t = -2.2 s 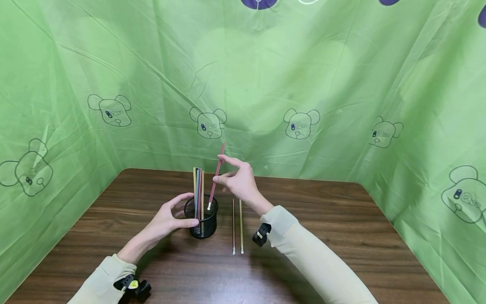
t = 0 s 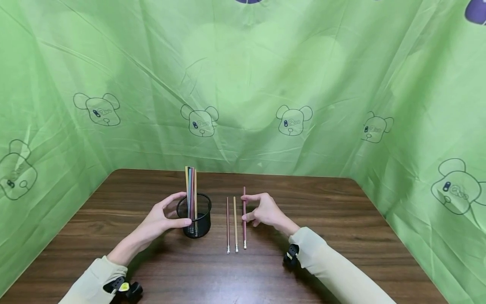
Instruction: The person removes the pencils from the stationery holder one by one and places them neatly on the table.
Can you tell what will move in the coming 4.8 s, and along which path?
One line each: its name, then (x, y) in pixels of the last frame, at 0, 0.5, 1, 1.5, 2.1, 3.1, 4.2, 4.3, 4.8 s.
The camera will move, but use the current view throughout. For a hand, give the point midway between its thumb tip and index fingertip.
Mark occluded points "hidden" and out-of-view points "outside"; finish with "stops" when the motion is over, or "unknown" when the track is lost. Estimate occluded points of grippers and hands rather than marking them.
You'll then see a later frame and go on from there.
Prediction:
right hand: (240, 210) (240, 214) (237, 215) (237, 216) (237, 215) (237, 218) (237, 219) (237, 219) (237, 215)

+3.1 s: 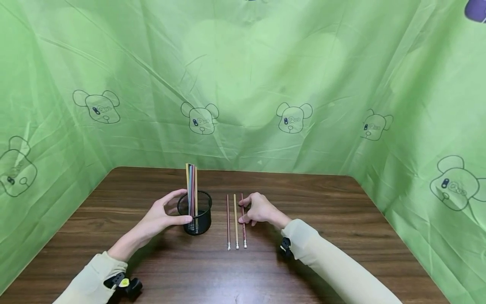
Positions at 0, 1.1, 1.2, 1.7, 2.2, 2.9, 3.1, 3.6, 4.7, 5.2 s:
right hand: (237, 215) (237, 217) (237, 216) (238, 212) (230, 206) (208, 198) (202, 196) (194, 192) (193, 193) (195, 189)

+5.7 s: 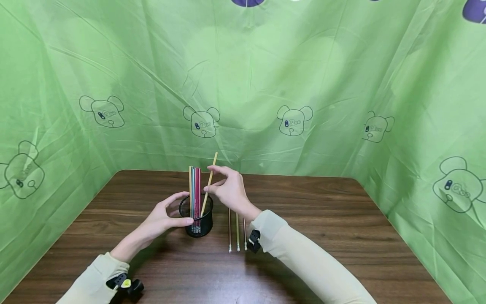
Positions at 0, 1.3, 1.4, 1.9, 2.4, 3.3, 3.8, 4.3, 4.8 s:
yellow pencil with eraser: (209, 185) (234, 184) (237, 185) (248, 198) (251, 210) (252, 218) stops
right hand: (203, 179) (229, 177) (232, 179) (243, 192) (247, 203) (246, 213) stops

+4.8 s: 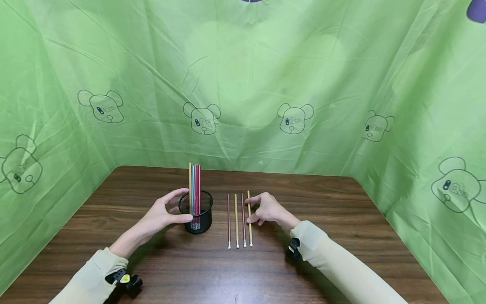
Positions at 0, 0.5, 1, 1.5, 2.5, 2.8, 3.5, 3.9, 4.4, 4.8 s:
yellow pencil with eraser: (250, 219) (250, 218) (250, 219) (251, 221) (249, 202) stops
right hand: (244, 213) (245, 214) (245, 215) (245, 215) (246, 209) (239, 202) (214, 194) (201, 192) (195, 192) (196, 190)

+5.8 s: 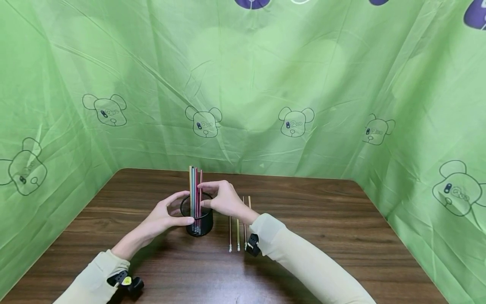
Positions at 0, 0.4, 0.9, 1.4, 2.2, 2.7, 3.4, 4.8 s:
red pencil with eraser: (200, 200) (202, 197) (204, 191) (207, 187) (218, 171) (228, 177) (245, 190) (259, 217)
right hand: (195, 196) (196, 192) (199, 185) (204, 180) (214, 163) (223, 170) (241, 185) (256, 211)

